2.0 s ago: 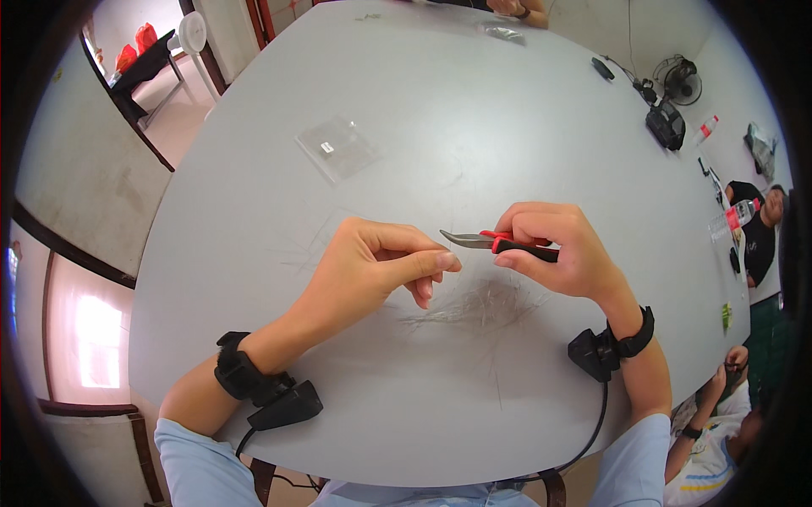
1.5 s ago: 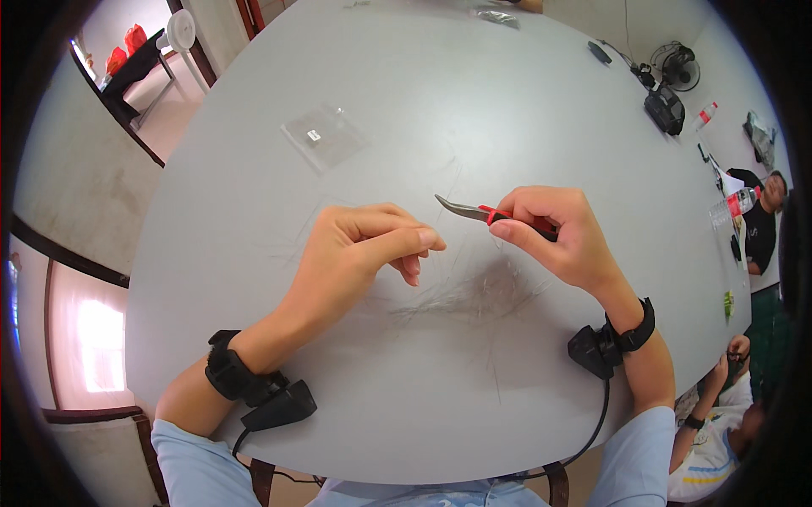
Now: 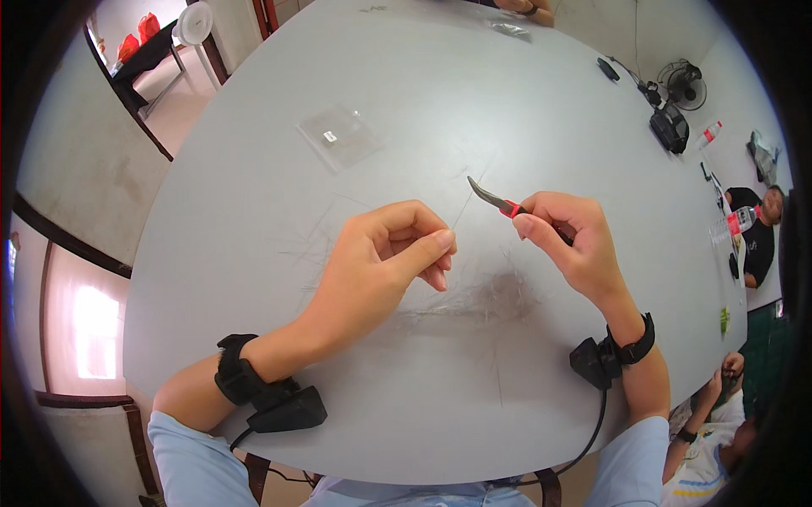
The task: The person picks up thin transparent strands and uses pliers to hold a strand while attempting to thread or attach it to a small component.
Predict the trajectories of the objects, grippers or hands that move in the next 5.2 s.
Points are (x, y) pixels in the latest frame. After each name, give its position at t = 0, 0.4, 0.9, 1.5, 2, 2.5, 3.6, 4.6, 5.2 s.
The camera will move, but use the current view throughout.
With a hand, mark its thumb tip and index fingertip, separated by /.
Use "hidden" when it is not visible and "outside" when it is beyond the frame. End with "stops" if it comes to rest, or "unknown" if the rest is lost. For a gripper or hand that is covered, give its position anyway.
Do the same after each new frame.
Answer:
red and black bent-nose pliers: (507, 207) (544, 147) (420, 192) (451, 203) stops
thin transparent strand: (467, 203) hidden hidden hidden hidden hidden (484, 243) hidden hidden
left hand: (450, 233)/(446, 254) (476, 278)/(472, 291) (494, 284)/(486, 295) (450, 253)/(445, 276) (453, 257)/(447, 280) (457, 262)/(462, 281) (463, 262)/(463, 266) (488, 401)/(495, 408) (449, 270)/(448, 274)
right hand: (519, 219)/(529, 234) (548, 153)/(551, 187) (432, 203)/(453, 200) (474, 207)/(471, 204) (495, 260)/(497, 263) (534, 167)/(537, 178) (506, 221)/(505, 240) (514, 65)/(512, 77) (568, 178)/(565, 179)

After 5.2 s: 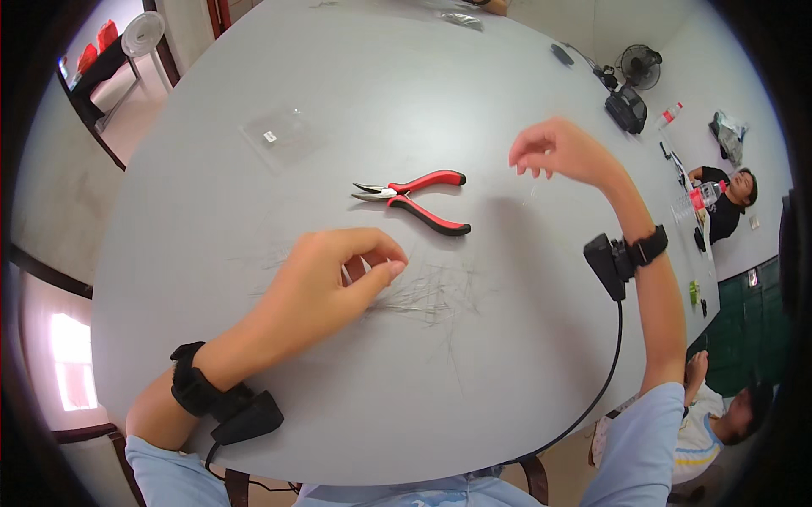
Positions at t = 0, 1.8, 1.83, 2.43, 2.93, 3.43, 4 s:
left hand: (396, 267)/(396, 271) (402, 287)/(407, 284) (404, 287)/(407, 285) (400, 287)/(410, 285) (408, 286)/(406, 285) (404, 289)/(413, 287) (404, 291)/(415, 287)
right hand: (521, 164)/(517, 164) (542, 190)/(545, 188) (542, 191)/(544, 188) (547, 188)/(547, 185) (550, 183)/(548, 178) (567, 192)/(568, 190) (576, 215)/(580, 214)

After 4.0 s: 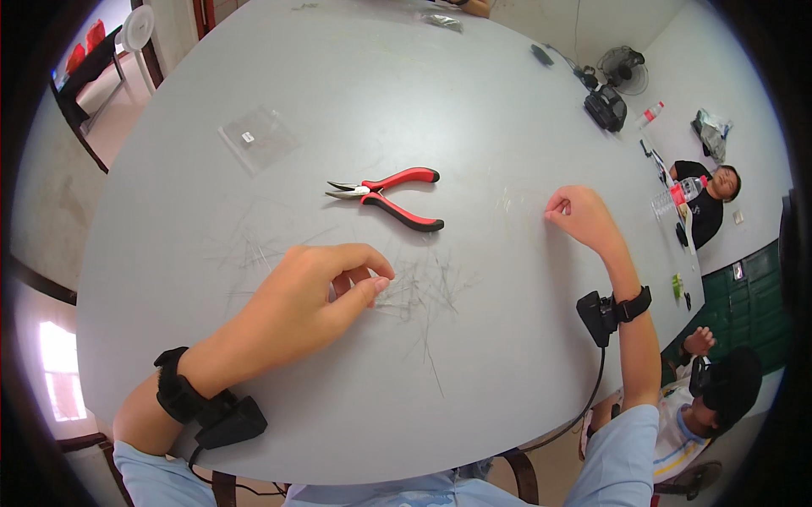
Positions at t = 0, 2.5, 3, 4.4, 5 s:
left hand: (375, 286)/(386, 281) (379, 288)/(390, 284) (381, 284)/(389, 281) (390, 272)/(402, 280) (345, 203)/(375, 204)
right hand: (552, 210)/(555, 210) (543, 170)/(544, 172) (520, 184)/(521, 186) (492, 182)/(490, 188) (391, 247)/(389, 250)

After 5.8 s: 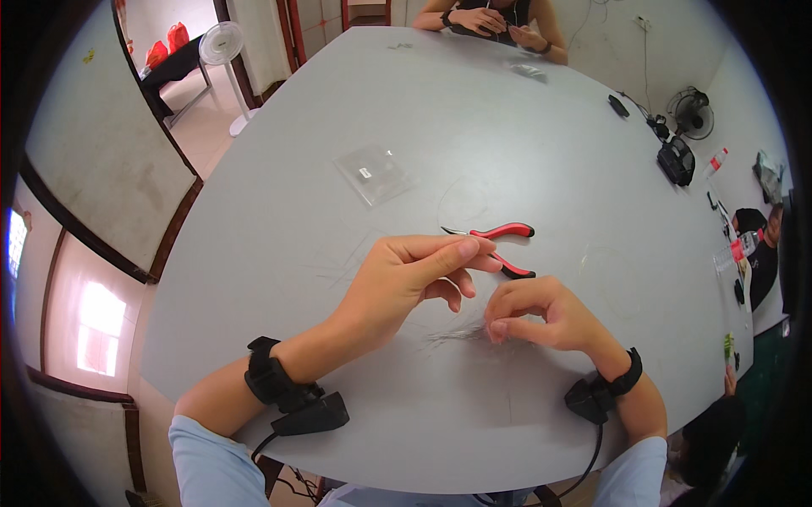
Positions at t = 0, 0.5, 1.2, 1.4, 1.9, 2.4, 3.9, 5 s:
left hand: (467, 240)/(486, 248) (451, 218)/(478, 225) (454, 224)/(481, 230) (450, 217)/(478, 222) (439, 204)/(469, 217) (486, 269)/(504, 275) (498, 285)/(515, 282) (499, 296)/(520, 291)
right hand: (498, 326)/(500, 336) (523, 329)/(529, 331) (540, 324)/(541, 328) (544, 319)/(545, 324) (553, 300)/(560, 307) (501, 309)/(497, 275) (501, 312)/(482, 295) (514, 309)/(492, 307)

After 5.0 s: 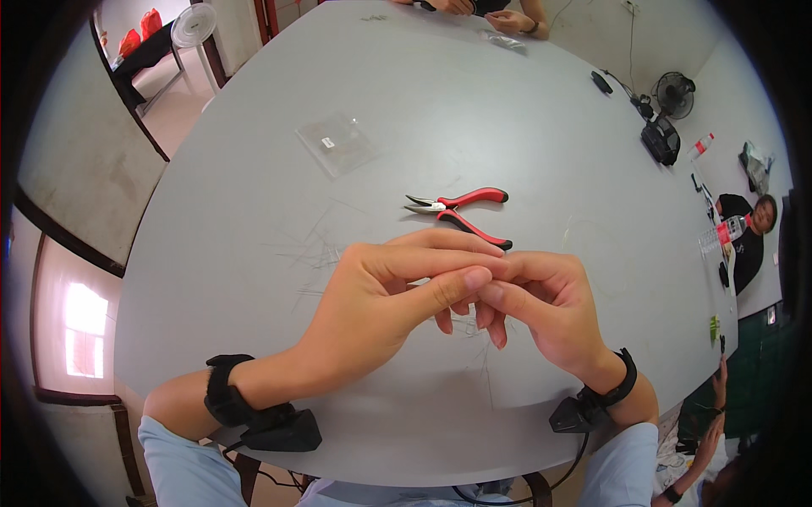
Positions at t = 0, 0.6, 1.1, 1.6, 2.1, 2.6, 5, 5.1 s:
thin transparent strand: hidden hidden (492, 304) (519, 281) (589, 269) (578, 262) (476, 236) (477, 236)
left hand: (472, 271)/(497, 266) (473, 268)/(492, 270) (484, 309)/(501, 270) (469, 291)/(480, 293) (460, 289)/(477, 294) (462, 294)/(470, 299) (416, 297)/(420, 288) (417, 296)/(420, 288)
right hand: (490, 286)/(465, 285) (484, 288)/(466, 288) (503, 263)/(486, 273) (560, 230)/(537, 254) (629, 216)/(607, 242) (669, 208)/(649, 219) (485, 281)/(479, 285) (485, 282)/(480, 285)

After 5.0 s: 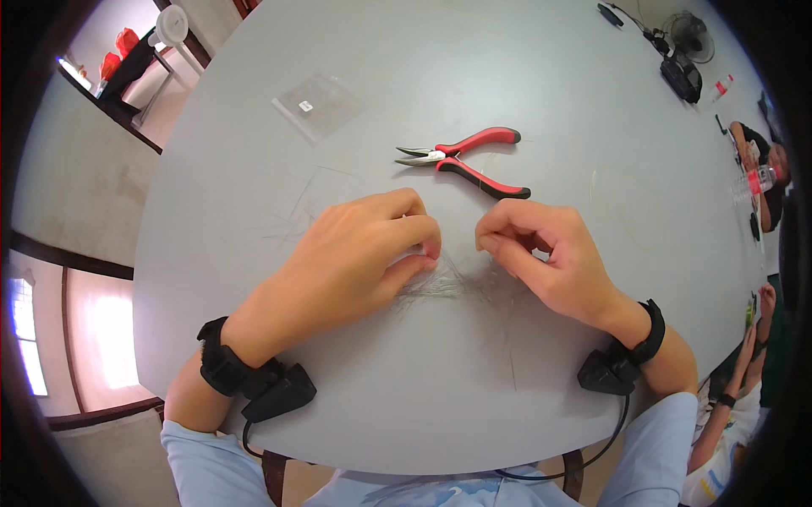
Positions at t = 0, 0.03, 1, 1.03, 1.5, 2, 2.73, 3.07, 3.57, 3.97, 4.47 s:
thin transparent strand: (482, 184) (483, 184) (473, 257) (471, 257) (487, 249) (488, 246) (482, 241) (481, 241) (481, 240) stops
left hand: (419, 262)/(422, 252) (419, 261)/(422, 251) (445, 256)/(443, 247) (446, 254)/(444, 246) (462, 254)/(461, 255) (454, 240)/(459, 241) (458, 241)/(461, 254) (456, 247)/(459, 260) (457, 251)/(458, 261) (454, 236)/(455, 241) (456, 240)/(454, 242)
right hand: (498, 238)/(492, 243) (498, 238)/(492, 243) (499, 253)/(493, 258) (498, 255)/(492, 260) (504, 255)/(498, 258) (517, 250)/(512, 254) (515, 258)/(506, 259) stops

